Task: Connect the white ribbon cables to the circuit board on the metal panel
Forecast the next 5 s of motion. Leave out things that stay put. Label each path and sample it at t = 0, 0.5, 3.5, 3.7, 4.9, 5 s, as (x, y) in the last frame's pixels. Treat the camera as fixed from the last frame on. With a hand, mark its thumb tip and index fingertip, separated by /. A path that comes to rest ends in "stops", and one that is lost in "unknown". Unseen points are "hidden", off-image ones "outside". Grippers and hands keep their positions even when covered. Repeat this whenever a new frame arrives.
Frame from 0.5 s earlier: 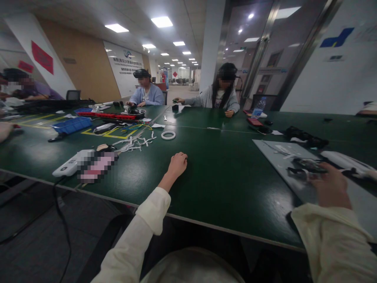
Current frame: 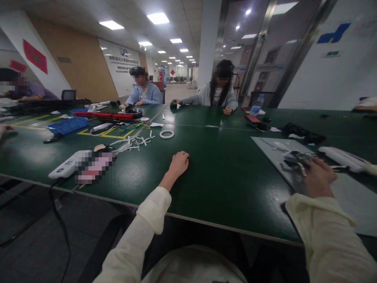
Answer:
long white ribbon strip: hidden hidden (277, 143) (250, 128) (189, 159) (188, 159)
left hand: (187, 160)/(190, 158) (188, 160)/(191, 158) (196, 149)/(198, 146) (202, 151)/(203, 148) (202, 157)/(203, 151) (202, 157)/(203, 151)

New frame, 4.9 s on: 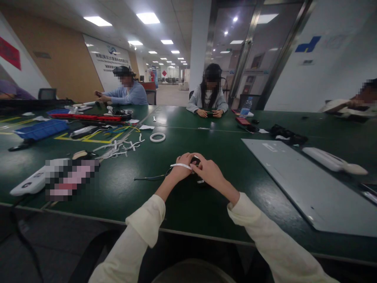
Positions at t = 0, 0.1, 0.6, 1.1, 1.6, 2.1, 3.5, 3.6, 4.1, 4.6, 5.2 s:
grey metal panel: (306, 182) (306, 182) (306, 182) (306, 182) (306, 182) (306, 182) (215, 178) (210, 179) (205, 180) stops
circuit board in black frame with wires: (196, 165) (197, 167) (194, 168) (195, 167) (195, 167) (197, 159) (201, 156) (205, 160) (209, 170) stops
curved white ribbon strip: (201, 158) (201, 158) (205, 161) (206, 162) (206, 162) (212, 150) (212, 147) (216, 152) (218, 164) stops
short white ribbon strip: (201, 182) (201, 182) (201, 182) (208, 180) (208, 181) (215, 172) (218, 168) (222, 173) (225, 184) stops
long white ribbon strip: (181, 165) (180, 165) (172, 165) (173, 164) (172, 165) (173, 165) (176, 160) (181, 161) (186, 169) (185, 169) (179, 168)
left hand: (194, 163)/(196, 156) (194, 163)/(196, 155) (191, 179)/(190, 156) (193, 177)/(191, 155) (193, 176)/(191, 156) (196, 171)/(190, 153) (198, 166)/(192, 148) (203, 170)/(198, 153) (207, 181)/(203, 163) (206, 183)/(202, 160) (199, 181)/(198, 163)
right hand: (192, 165)/(192, 155) (203, 158)/(203, 149) (250, 162)/(255, 158) (251, 160)/(254, 156) (250, 160)/(252, 157) (249, 160)/(251, 158) (204, 207)/(195, 202) (202, 216)/(192, 209) (201, 225)/(189, 217) (201, 223)/(189, 217) (205, 202)/(195, 192)

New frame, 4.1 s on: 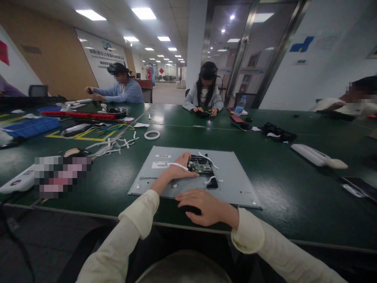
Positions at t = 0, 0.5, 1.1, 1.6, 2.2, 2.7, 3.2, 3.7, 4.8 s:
curved white ribbon strip: (209, 160) (209, 160) (209, 159) (209, 159) (208, 157) (206, 149) (204, 156) (209, 151) (206, 155)
long white ribbon strip: (178, 165) (177, 165) (171, 164) (167, 164) (167, 164) (174, 153) (180, 148) (186, 156) (189, 165)
left hand: (197, 176)/(194, 159) (196, 178)/(194, 156) (190, 176)/(190, 160) (183, 173)/(185, 164) (183, 173)/(185, 163) (188, 148)/(189, 146) (196, 151)/(196, 152) (200, 149)/(198, 144) (200, 161)/(202, 158)
right hand: (189, 216)/(178, 210) (189, 214)/(177, 210) (193, 195)/(184, 186) (215, 161)/(217, 164) (212, 158)/(213, 160) (216, 154)/(216, 153) (212, 159)/(214, 160) (216, 157)/(215, 158) (211, 157)/(212, 161)

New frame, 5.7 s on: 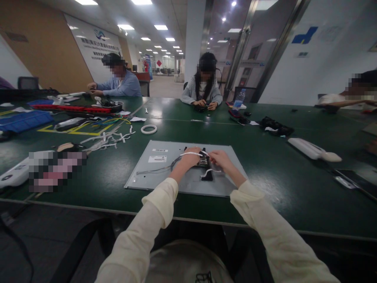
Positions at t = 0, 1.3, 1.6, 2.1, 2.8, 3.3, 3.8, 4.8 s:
short white ribbon strip: (210, 171) (210, 171) (209, 170) (208, 160) (209, 170) (212, 170) (210, 171) hidden
long white ribbon strip: (190, 153) (189, 152) (190, 153) (191, 145) (189, 167) (193, 172) (189, 171) (185, 172)
left hand: (199, 155)/(201, 154) (199, 154)/(201, 151) (199, 153)/(200, 152) (203, 143)/(206, 142) (205, 169)/(202, 173) (205, 170)/(201, 170) (199, 170)/(195, 172) (199, 175)/(198, 177)
right hand: (208, 154)/(209, 159) (214, 162)/(214, 168) (210, 167)/(212, 173) (214, 158)/(216, 163) (211, 167)/(211, 172) (211, 168)/(215, 172) (217, 170)/(219, 168) (195, 174)/(194, 170)

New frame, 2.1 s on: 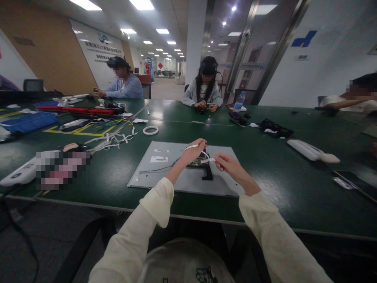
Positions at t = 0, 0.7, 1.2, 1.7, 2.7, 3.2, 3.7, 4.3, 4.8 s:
short white ribbon strip: (208, 160) (210, 170) (212, 170) (210, 171) hidden hidden (210, 172) stops
long white ribbon strip: (191, 146) (190, 167) (193, 172) (189, 171) (187, 172) (180, 155) (176, 160) (174, 156) (175, 165)
left hand: (203, 144)/(206, 143) (206, 169)/(203, 173) (205, 170)/(202, 170) (200, 170)/(196, 172) (200, 175)/(199, 177) (174, 145)/(182, 156) (176, 153)/(173, 159) (172, 146)/(169, 154) (176, 155)/(172, 160)
right hand: (214, 158)/(216, 163) (211, 168)/(212, 172) (211, 168)/(215, 172) (217, 170)/(219, 168) (196, 173)/(195, 169) (190, 161)/(188, 158) (178, 171)/(178, 164) (182, 163)/(180, 159) (182, 168)/(177, 164)

